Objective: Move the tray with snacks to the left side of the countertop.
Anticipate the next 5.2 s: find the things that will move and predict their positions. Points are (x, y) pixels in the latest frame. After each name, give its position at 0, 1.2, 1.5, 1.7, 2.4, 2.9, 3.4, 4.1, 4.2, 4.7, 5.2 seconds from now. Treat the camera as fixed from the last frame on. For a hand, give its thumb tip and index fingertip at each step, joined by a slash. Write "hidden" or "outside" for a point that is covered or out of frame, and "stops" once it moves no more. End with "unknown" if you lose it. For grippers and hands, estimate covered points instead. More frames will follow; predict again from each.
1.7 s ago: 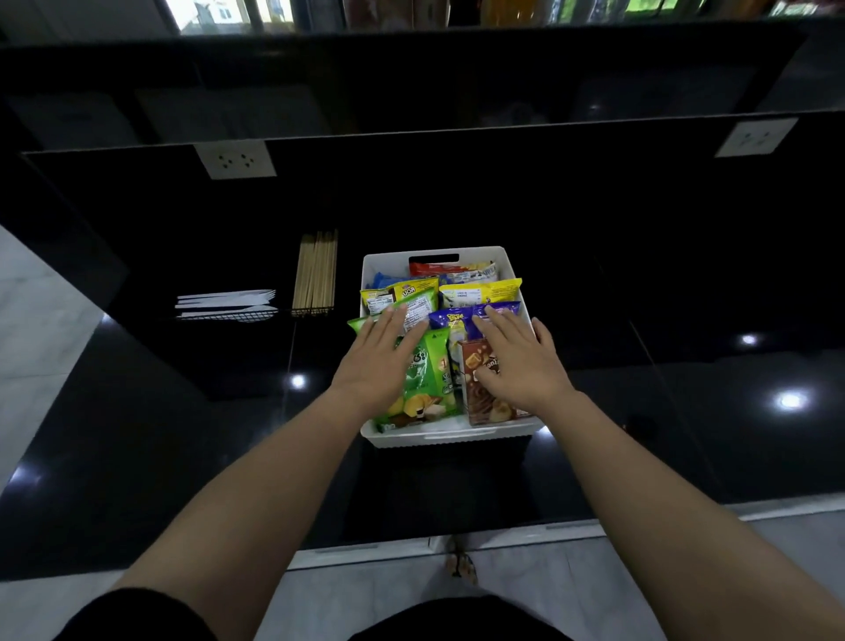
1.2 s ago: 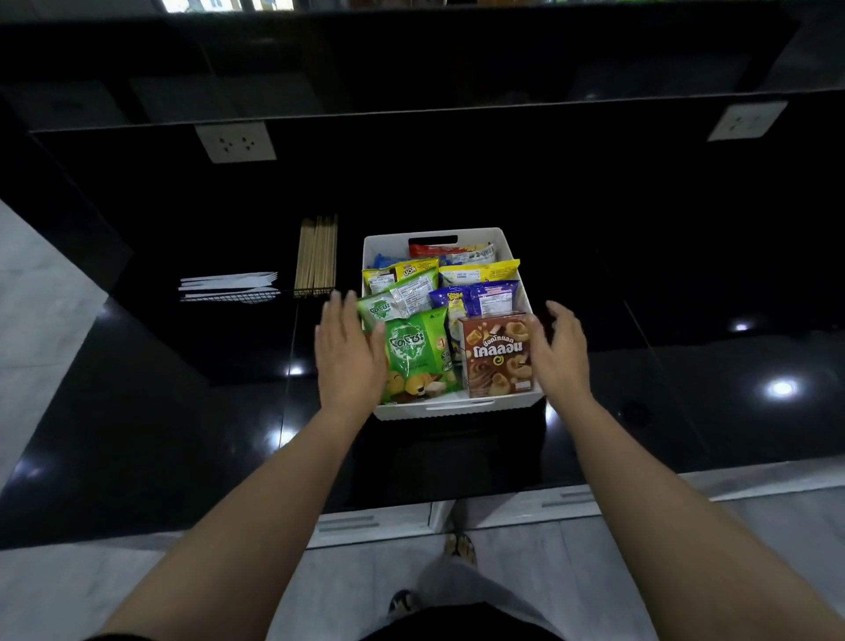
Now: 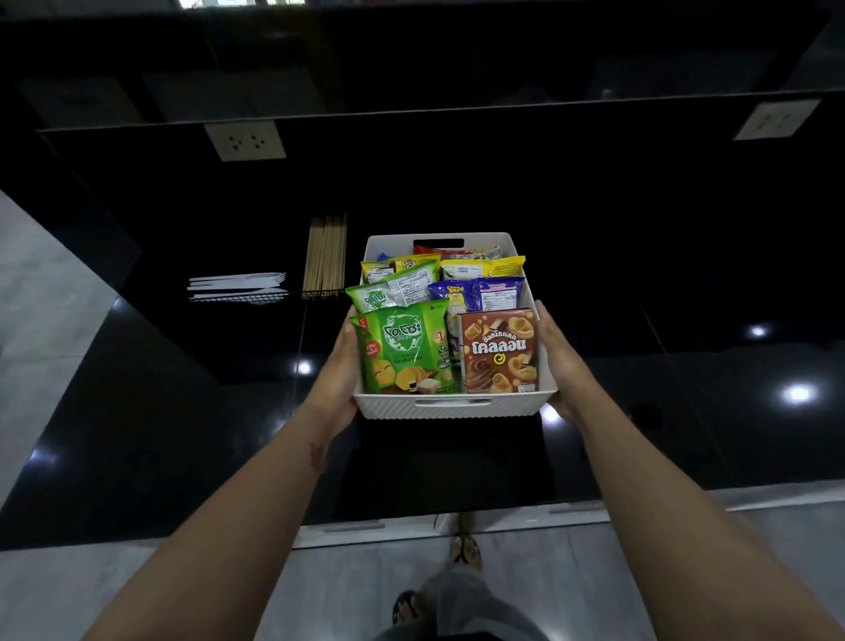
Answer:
white plastic snack tray: (449, 330) (431, 297) (329, 211) (198, 76) outside outside outside outside stops
green snack bag: (404, 349) (404, 349) (404, 349) (404, 349) (404, 349) (404, 349) (404, 349) (404, 349) outside outside outside
brown Collon snack box: (499, 353) (499, 353) (499, 353) (499, 353) (499, 353) (499, 353) (499, 353) (499, 353) outside outside outside
left hand: (356, 318)/(370, 305) (197, 211)/(289, 244) outside/(103, 103) outside outside outside outside outside outside outside outside
right hand: (537, 316)/(534, 303) (617, 172)/(562, 196) (577, 11)/(497, 64) outside outside outside outside outside outside outside outside

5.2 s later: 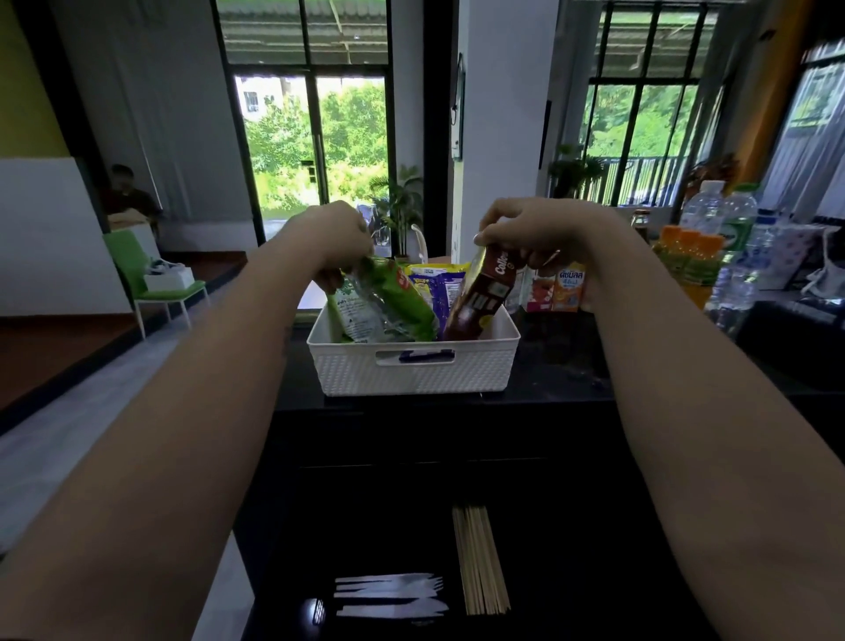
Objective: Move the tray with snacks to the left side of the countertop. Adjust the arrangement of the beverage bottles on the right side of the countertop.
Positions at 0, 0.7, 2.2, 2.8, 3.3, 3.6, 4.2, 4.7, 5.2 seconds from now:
green snack bag: (385, 304) (372, 311) (391, 323) (360, 307) (360, 307) (360, 307) hidden hidden hidden
brown Collon snack box: (481, 296) (464, 303) (453, 314) (459, 311) (459, 311) (459, 311) hidden hidden hidden
green-label water bottle: (734, 238) (734, 238) (734, 238) (734, 238) (734, 238) (734, 238) (734, 238) (734, 238) (706, 256)
left hand: (350, 244)/(363, 259) (375, 288)/(354, 297) (392, 302)/(387, 284) (450, 329)/(430, 296) (665, 377)/(633, 330) (792, 374)/(748, 328) outside/(830, 257) (791, 204)/(769, 187) (765, 200)/(735, 177)
right hand: (480, 235)/(482, 235) (472, 271)/(470, 259) (444, 300)/(452, 265) (504, 328)/(515, 299) (717, 381)/(730, 338) outside outside (816, 229)/(812, 218) (759, 223)/(752, 224)

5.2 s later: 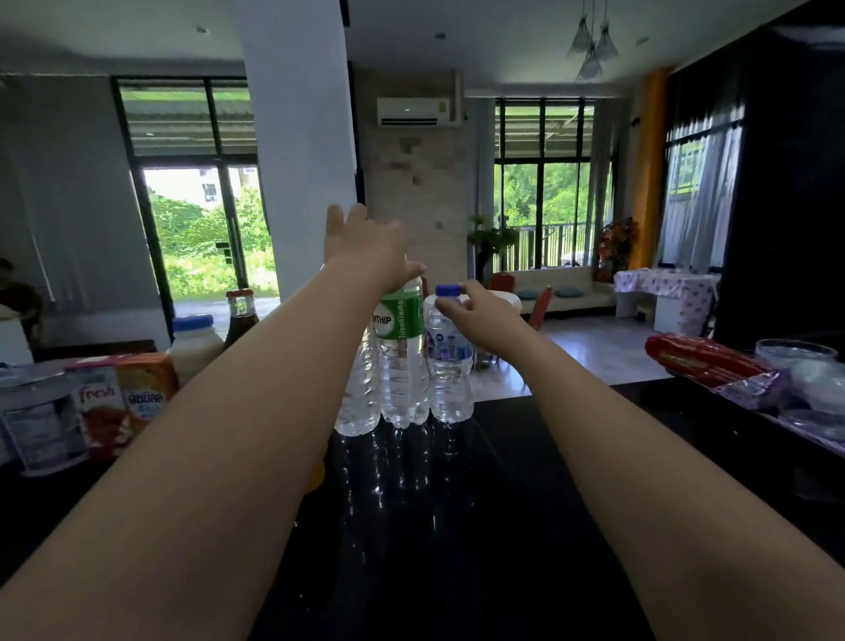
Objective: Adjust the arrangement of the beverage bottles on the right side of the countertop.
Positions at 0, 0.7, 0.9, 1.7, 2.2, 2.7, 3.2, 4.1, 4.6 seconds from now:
tall white-cap water bottle: (358, 370) (358, 370) (358, 370) (358, 370) (358, 370) (358, 370) (358, 370) (334, 344) (335, 343)
left hand: (424, 263)/(392, 234) (426, 271)/(399, 242) (423, 274)/(398, 238) (423, 275)/(394, 239) (421, 287)/(399, 239) (418, 286)/(387, 237) (329, 268)/(300, 238) (361, 280)/(334, 259) (354, 283)/(333, 270)
right hand: (433, 296)/(447, 296) (437, 300)/(444, 299) (439, 299)/(441, 299) (437, 321)/(439, 308) (427, 322)/(454, 301) (437, 319)/(456, 302) (342, 235)/(352, 211) (330, 249)/(339, 238) (332, 251)/(338, 233)

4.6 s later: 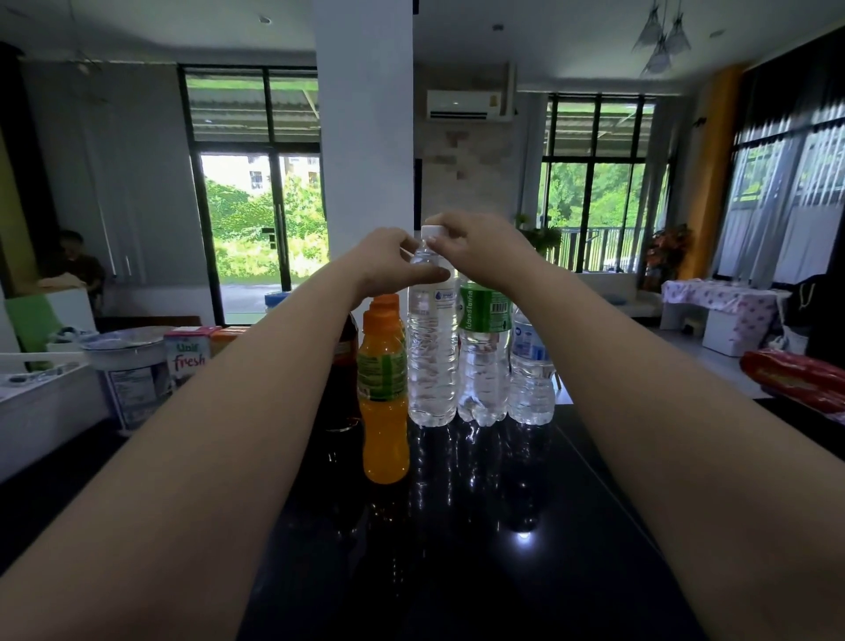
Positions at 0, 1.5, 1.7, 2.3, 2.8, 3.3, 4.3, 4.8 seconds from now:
orange juice bottle: (384, 305) (363, 379) (363, 381) (365, 380) (370, 375) stops
blue-cap milk bottle: (276, 303) (276, 303) (276, 303) (276, 303) (276, 303) (276, 303) (276, 303) (276, 363)
left hand: (451, 270)/(424, 256) (387, 300)/(389, 302) (379, 304)/(383, 300) (378, 294)/(377, 305) (388, 291)/(391, 290) (391, 287)/(386, 296) (291, 268)/(291, 260) (303, 301)/(294, 288)
right hand: (428, 236)/(430, 219) (370, 327)/(378, 308) (377, 328)/(376, 310) (377, 328)/(383, 309) (376, 330)/(386, 309) (375, 332)/(383, 310) (328, 237)/(349, 235) (312, 282)/(337, 274)

